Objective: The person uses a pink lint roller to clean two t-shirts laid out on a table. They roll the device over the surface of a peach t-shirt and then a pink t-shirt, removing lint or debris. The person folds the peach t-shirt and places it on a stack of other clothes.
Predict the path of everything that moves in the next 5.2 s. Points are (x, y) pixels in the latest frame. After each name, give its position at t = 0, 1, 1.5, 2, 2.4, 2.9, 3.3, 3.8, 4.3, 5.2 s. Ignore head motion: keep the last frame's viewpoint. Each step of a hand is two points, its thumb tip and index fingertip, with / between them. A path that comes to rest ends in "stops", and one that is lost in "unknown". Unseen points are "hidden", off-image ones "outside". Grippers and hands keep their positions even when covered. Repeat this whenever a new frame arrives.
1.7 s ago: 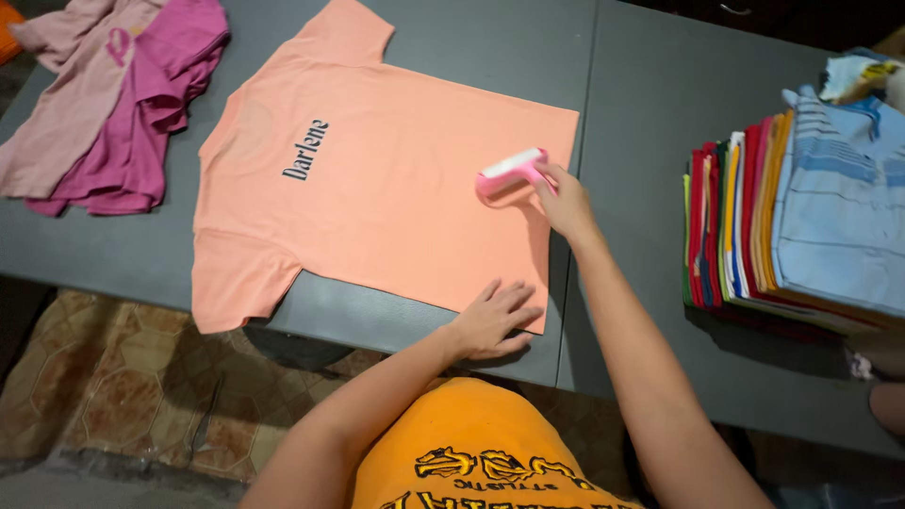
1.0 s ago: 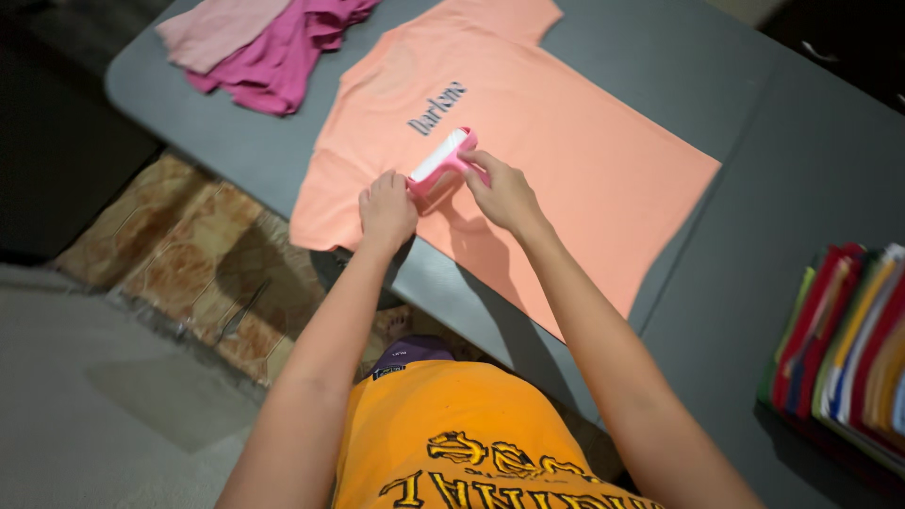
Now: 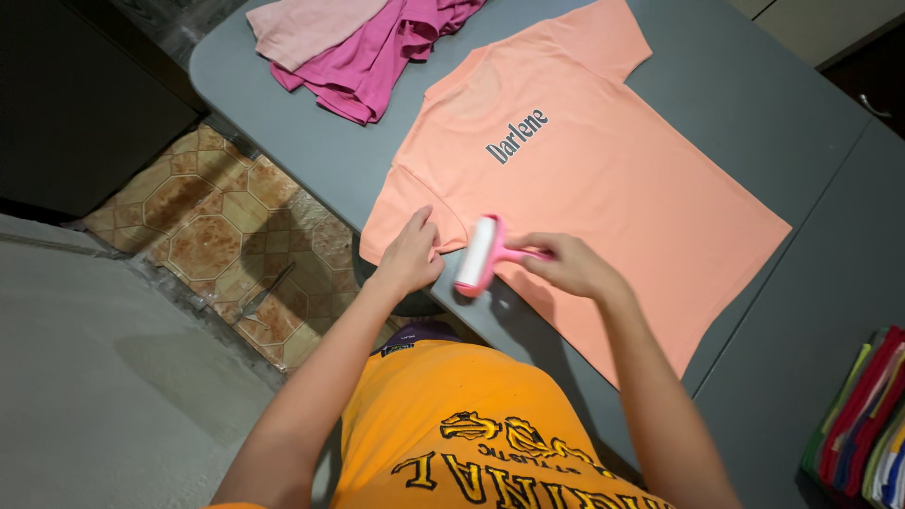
pink lint roller: (489, 254) (560, 257) (412, 135) (436, 165) (464, 118) (650, 214) (564, 150) (377, 169) (407, 196) (396, 193)
peach printed t-shirt: (573, 191) (573, 191) (573, 191) (573, 191) (573, 191) (573, 191) (542, 143) (483, 132) stops
left hand: (433, 257)/(433, 243) (429, 255)/(428, 244) (428, 253)/(414, 249) (402, 235)/(398, 232) (430, 199)/(422, 165) (452, 201)/(441, 145) (422, 110)/(428, 104) (321, 161)/(345, 158) (294, 189)/(310, 183) (355, 204)/(344, 205)
right hand: (522, 261)/(510, 248) (598, 266)/(590, 258) (432, 141)/(435, 131) (456, 165)/(460, 158) (466, 155)/(479, 157) (630, 246)/(631, 250) (565, 184)/(577, 178) (402, 187)/(395, 159) (433, 208)/(428, 182) (421, 208)/(422, 186)

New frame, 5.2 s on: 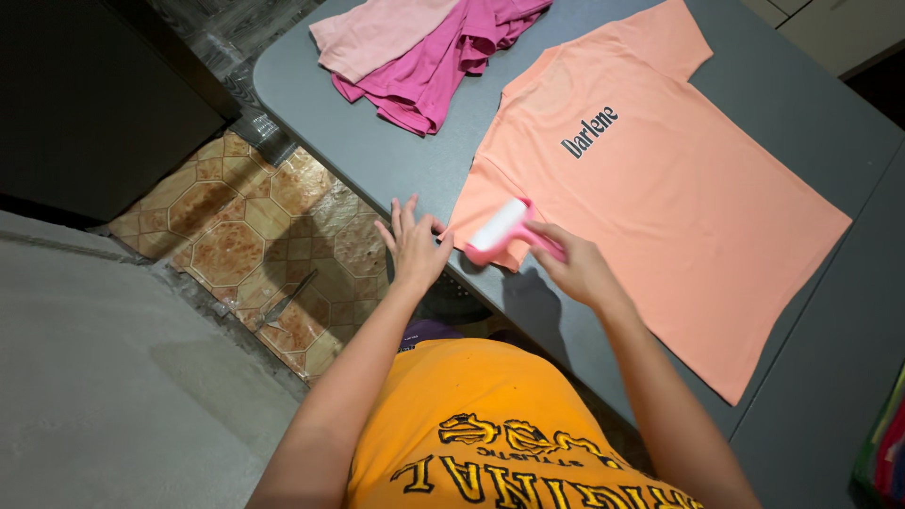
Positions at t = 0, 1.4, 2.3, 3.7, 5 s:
pink lint roller: (508, 232) (529, 225) (545, 227) (513, 235) (562, 223)
left hand: (450, 236)/(439, 236) (451, 240)/(438, 246) (448, 244)/(437, 247) (421, 219)/(429, 215) (475, 245)/(439, 198)
right hand: (536, 251)/(534, 225) (549, 230)/(549, 208) (567, 241)/(567, 219) (538, 240)/(528, 219) (591, 238)/(585, 211)

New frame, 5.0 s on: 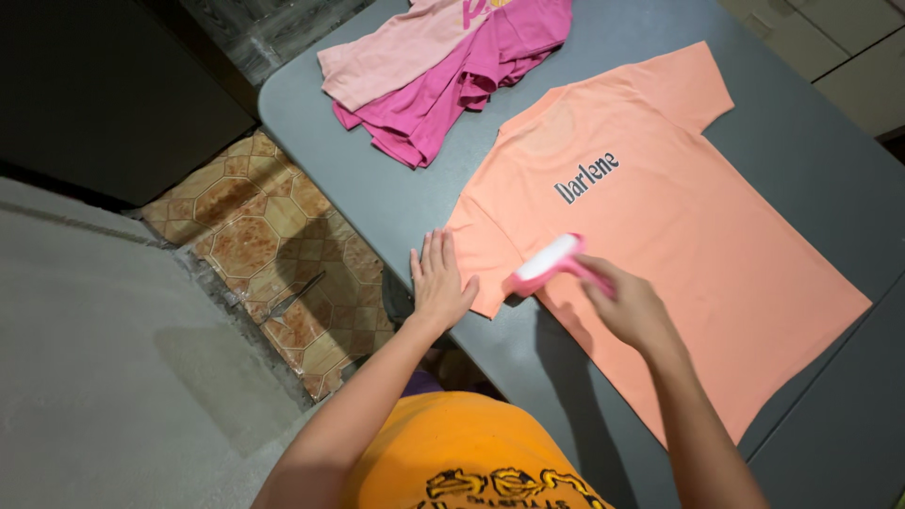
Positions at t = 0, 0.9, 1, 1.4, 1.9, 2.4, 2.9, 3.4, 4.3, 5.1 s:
pink lint roller: (557, 263) (618, 280) (629, 281) (644, 271) (700, 235) (757, 340) (752, 378) (702, 324) (853, 474) (879, 424)
peach printed t-shirt: (643, 240) (663, 245) (668, 238) (659, 237) stops
left hand: (475, 277)/(444, 230) (458, 258)/(445, 221) (479, 233)/(455, 189) (513, 187)/(505, 158) (490, 205)/(496, 187) (574, 235)/(580, 193) (618, 233)/(622, 203) (618, 222)/(620, 195) (671, 299)/(677, 261) (689, 316)/(700, 280)
right hand: (584, 281)/(580, 254) (623, 308)/(623, 284) (631, 304)/(628, 281) (630, 300)/(630, 279) (678, 261)/(686, 242) (727, 368)/(729, 345) (715, 406)/(717, 386) (666, 356)/(664, 338) (806, 501)/(805, 485) (817, 446)/(815, 427)

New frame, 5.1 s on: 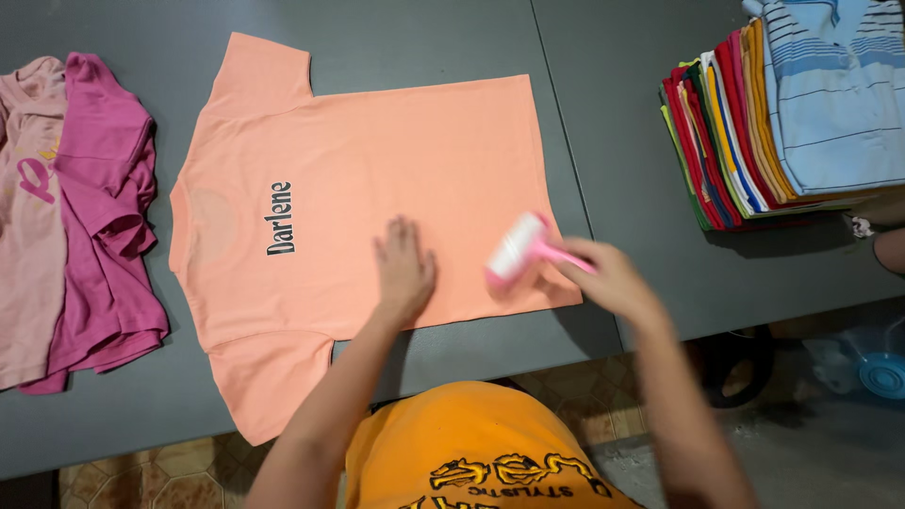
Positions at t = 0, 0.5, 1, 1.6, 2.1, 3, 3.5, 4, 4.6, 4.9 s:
pink lint roller: (529, 250) (597, 299) (534, 308) (625, 172) (623, 155) stops
peach printed t-shirt: (368, 212) (368, 212) (368, 212) (368, 212) (368, 212) (403, 234) (390, 210) (393, 220) stops
left hand: (429, 253)/(406, 222) (458, 260)/(439, 226) (450, 262)/(431, 228) (438, 274)/(428, 244) (245, 339)/(223, 326) (226, 381)/(233, 340) (211, 286)/(181, 283) (216, 306)/(191, 299) (304, 285)/(294, 272) (390, 298)/(357, 261)
right hand: (559, 263)/(553, 244) (623, 318)/(622, 298) (565, 322)/(557, 301) (628, 204)/(635, 198) (567, 264)/(577, 232) (616, 255)/(610, 263) (557, 214)/(569, 217) (569, 248)/(583, 255) (520, 250)/(524, 230) (442, 294)/(444, 254)

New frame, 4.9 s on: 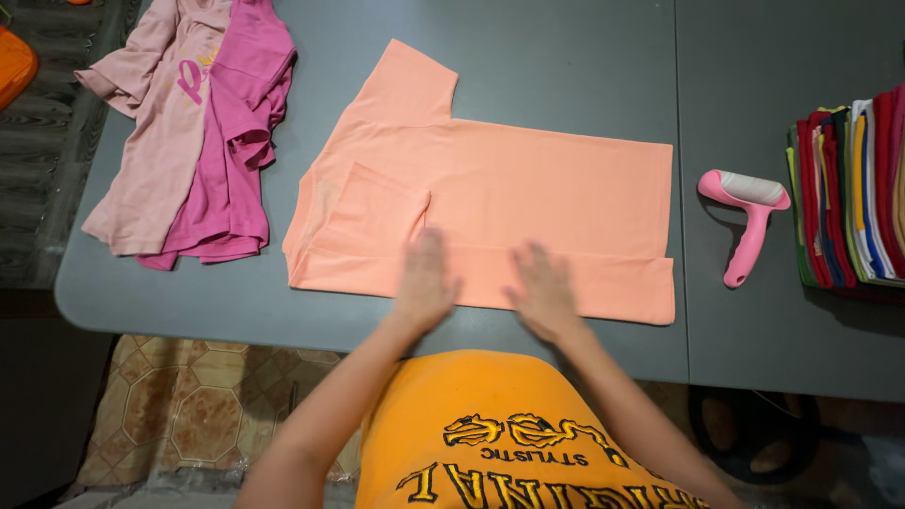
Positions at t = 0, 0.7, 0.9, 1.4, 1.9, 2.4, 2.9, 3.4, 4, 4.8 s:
peach printed t-shirt: (481, 216) (481, 216) (481, 216) (481, 216) (451, 211) (472, 226) (458, 224) (454, 212) stops
left hand: (459, 279)/(439, 236) (411, 197)/(378, 166) (368, 168)/(333, 138) (374, 94)/(361, 72) (370, 76)/(368, 69) (319, 236)/(332, 226) (318, 152)/(319, 144) (464, 194)/(442, 158) (355, 139)/(315, 122) (332, 244)/(315, 211)
right hand: (508, 290)/(520, 253) (547, 215)/(577, 186) (568, 187)/(598, 161) (611, 160)/(628, 142) (618, 154)/(624, 151) (648, 238)/(656, 226) (625, 187)/(634, 176) (505, 193)/(512, 158) (590, 188)/(629, 170) (514, 203)/(529, 175)

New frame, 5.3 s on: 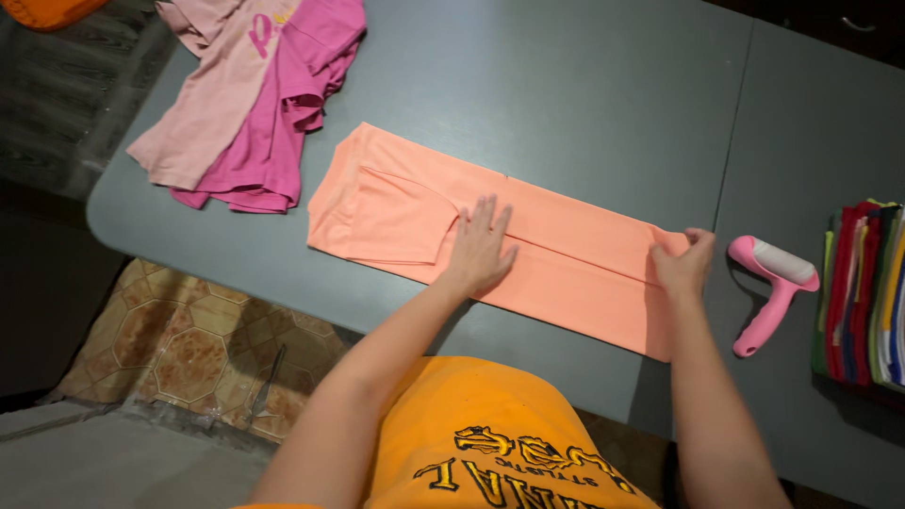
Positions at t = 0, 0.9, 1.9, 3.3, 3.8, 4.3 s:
peach printed t-shirt: (495, 243) (529, 254) (565, 258) (641, 167) (538, 245) (543, 245)
left hand: (515, 248)/(505, 204) (538, 296)/(550, 254) (499, 225)/(503, 209) (611, 115)/(607, 99) (487, 238)/(494, 229) (511, 274)/(512, 227)
right hand: (656, 246)/(693, 232) (738, 272)/(702, 255) (589, 276)/(611, 247) (674, 272)/(687, 262) (555, 308)/(556, 303) (548, 279)/(591, 267)

